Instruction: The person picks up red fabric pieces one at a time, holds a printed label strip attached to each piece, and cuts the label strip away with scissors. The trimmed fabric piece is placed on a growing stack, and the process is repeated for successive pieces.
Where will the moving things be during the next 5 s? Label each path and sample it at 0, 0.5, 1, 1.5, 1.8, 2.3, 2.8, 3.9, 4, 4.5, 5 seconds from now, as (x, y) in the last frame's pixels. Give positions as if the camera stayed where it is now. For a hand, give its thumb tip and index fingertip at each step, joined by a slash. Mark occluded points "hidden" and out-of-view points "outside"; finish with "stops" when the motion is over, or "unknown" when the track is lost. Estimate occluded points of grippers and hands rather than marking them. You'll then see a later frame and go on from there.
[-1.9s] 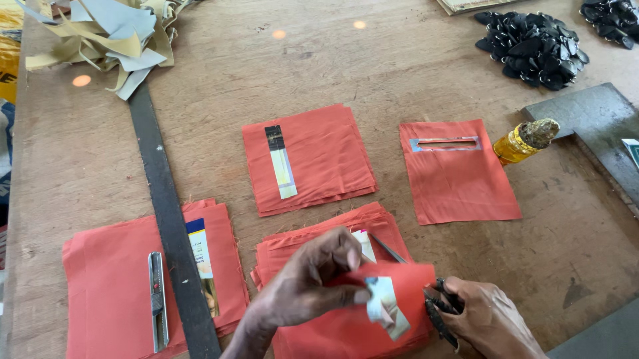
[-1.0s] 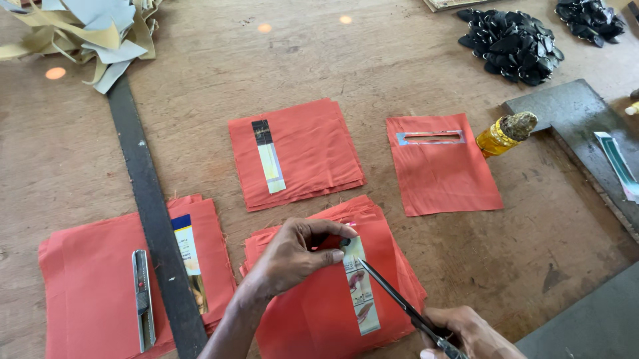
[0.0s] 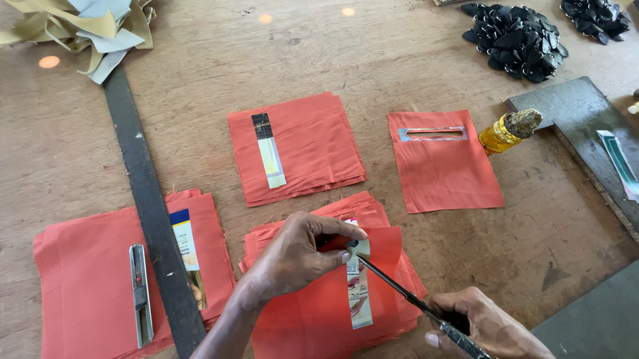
black-handled scissors: (417, 303) (419, 300) (415, 303) (385, 298) (382, 296) (379, 293) (376, 292) (400, 314) (400, 313) (402, 306) (394, 312)
red fabric piece with picture label: (337, 296) (336, 296) (338, 282) (353, 266) (352, 260) (352, 260) (350, 260) (331, 282) (321, 283) (308, 283) (334, 274)
left hand: (346, 259)/(365, 239) (345, 258)/(365, 239) (337, 245)/(352, 226) (350, 238)/(349, 210) (352, 237)/(348, 206) (353, 232)/(350, 204) (353, 232)/(349, 202) (301, 261)/(289, 222) (297, 261)/(284, 225) (331, 232)/(332, 207) (302, 207)/(315, 204)
right hand: (430, 337)/(443, 325) (432, 332)/(443, 319) (428, 341)/(430, 324) (387, 341)/(389, 336) (377, 334)/(377, 318) (371, 323)/(380, 308) (370, 319)/(382, 306) (396, 350)/(400, 346) (398, 347)/(402, 347) (394, 337)/(395, 339) (394, 352)/(394, 339)

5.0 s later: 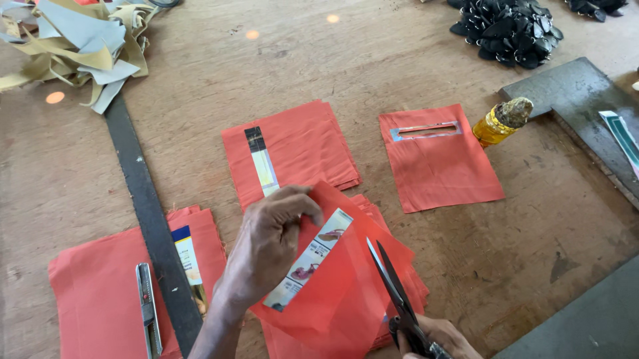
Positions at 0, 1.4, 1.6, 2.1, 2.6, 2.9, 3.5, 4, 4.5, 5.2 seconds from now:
black-handled scissors: (405, 313) (402, 301) (407, 302) (411, 294) (414, 292) (414, 293) (390, 307) (374, 293) (372, 291) (362, 286)
red fabric piece with picture label: (334, 279) (364, 263) (365, 263) (364, 265) (363, 264) (363, 264) (365, 243) (364, 228) stops
left hand: (299, 215)/(310, 211) (342, 243)/(345, 216) (342, 243)/(346, 217) (345, 245)/(351, 216) (344, 245)/(349, 216) (344, 246)/(349, 217) (330, 229)/(325, 201) (335, 232)/(322, 199) stops
right hand: (408, 354)/(407, 340) (400, 339)/(419, 333) (404, 336)/(419, 324) (411, 327)/(431, 313) (415, 326)/(433, 311) (417, 326)/(435, 312) (397, 344)/(396, 329) (373, 334)/(380, 335) (374, 332)/(379, 339) (356, 317)/(368, 304)

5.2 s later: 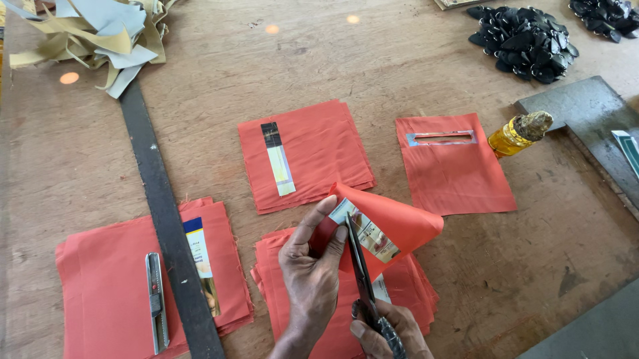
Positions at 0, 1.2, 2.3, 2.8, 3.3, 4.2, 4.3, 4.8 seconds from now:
black-handled scissors: (365, 289) (361, 292) hidden hidden hidden (435, 288) (435, 289) (429, 254)
red fabric piece with picture label: (373, 227) (373, 228) (379, 165) (302, 164) (306, 160) stops
red fabric piece with blue-edged label: (347, 304) (347, 304) (347, 304) (347, 304) (347, 304) (344, 286) (344, 286) (353, 273)
left hand: (344, 231)/(331, 201) (345, 233)/(332, 203) (367, 178)/(363, 150) (278, 158)/(269, 136) (266, 171)/(254, 142) (335, 244)/(339, 236) (335, 248)/(339, 242) (339, 264)/(349, 245)
right hand: (359, 319)/(371, 307) (351, 328)/(354, 333) unknown

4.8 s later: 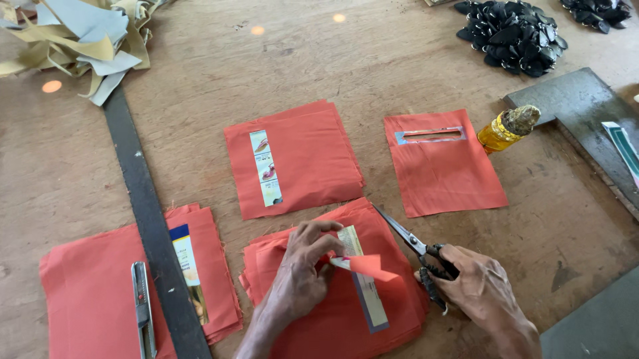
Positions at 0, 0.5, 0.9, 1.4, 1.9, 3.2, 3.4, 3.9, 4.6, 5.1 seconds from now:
black-handled scissors: (423, 252) (421, 263) (420, 264) (421, 266) (422, 264) (413, 314) (416, 312) (418, 303) stops
red fabric piece with blue-edged label: (344, 274) (352, 292) (342, 286) (346, 285) (340, 284) (333, 308) stops
left hand: (332, 266)/(341, 246) (335, 259)/(320, 230) (330, 256)/(318, 237) (330, 251)/(332, 240) (332, 253)/(334, 232) (340, 269)/(347, 238) (339, 269)/(347, 236) (335, 268)/(348, 233) (335, 269)/(347, 228) (332, 271)/(349, 238)
right hand: (423, 271)/(441, 260) (430, 282)/(436, 261) (430, 285)/(437, 262) (431, 288)/(438, 263) (431, 287)/(438, 262) (427, 349)/(429, 323) (429, 352)/(449, 339) (430, 338)/(444, 320) (424, 332)/(451, 317) (424, 333)/(446, 318)

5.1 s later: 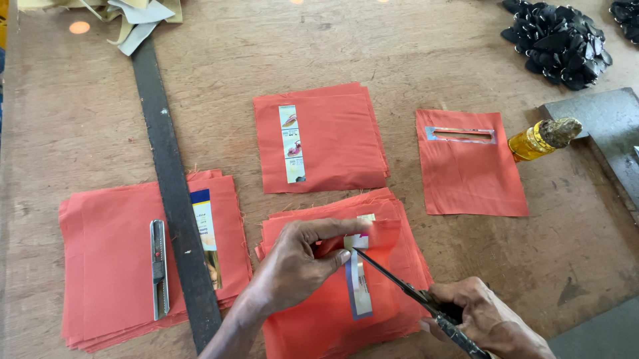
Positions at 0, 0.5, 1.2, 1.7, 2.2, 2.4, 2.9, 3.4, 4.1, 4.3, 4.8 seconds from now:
black-handled scissors: (417, 296) (388, 295) (378, 284) (375, 285) (375, 284) (376, 286) (457, 251) (431, 247) (400, 286) (394, 290) (397, 285)
red fabric piece with blue-edged label: (339, 289) (355, 264) (361, 253) (359, 252) (359, 252) (359, 253) (374, 256) (367, 286) (351, 248) (354, 247) (363, 237)
left hand: (344, 256)/(365, 226) (350, 233)/(349, 200) (357, 225)/(350, 188) (355, 226)/(347, 189) (356, 225)/(349, 188) (356, 226)/(350, 190) (336, 229)/(325, 193) (376, 267)/(365, 218) (333, 211)/(342, 189) (339, 211)/(344, 193) (343, 222)/(344, 198)
right hand: (421, 327)/(445, 316) (394, 339)/(386, 319) (366, 314)/(372, 318) (363, 315)/(370, 317) (364, 314)/(370, 315) (364, 315)/(372, 309) (405, 279)/(418, 259) (401, 303)/(398, 252) (407, 331)/(405, 315) (403, 336)/(403, 329) (398, 330)/(397, 308)

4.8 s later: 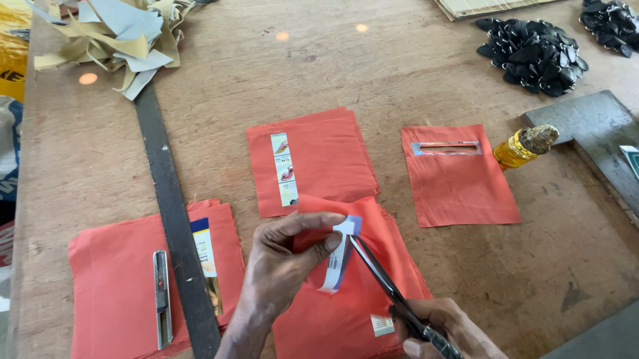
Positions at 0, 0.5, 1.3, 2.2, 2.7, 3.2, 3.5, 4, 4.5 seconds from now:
black-handled scissors: (399, 301) (398, 298) (409, 292) (410, 296) (383, 302) (372, 295) (369, 292) stops
red fabric piece with blue-edged label: (357, 254) (358, 253) (358, 252) (360, 259) (354, 231) (358, 228) stops
left hand: (337, 241)/(337, 218) (338, 242)/(341, 219) (344, 245)/(348, 219) (345, 249)/(353, 223) (340, 232)/(335, 205) (339, 234)/(329, 205) stops
right hand: (402, 347)/(402, 325) (413, 343)/(424, 337) (420, 327)/(430, 293) (419, 329)/(436, 319) (387, 350)/(398, 348) (367, 335)/(373, 330) (364, 330)/(373, 330) (357, 330)/(365, 331) (355, 330)/(364, 337)

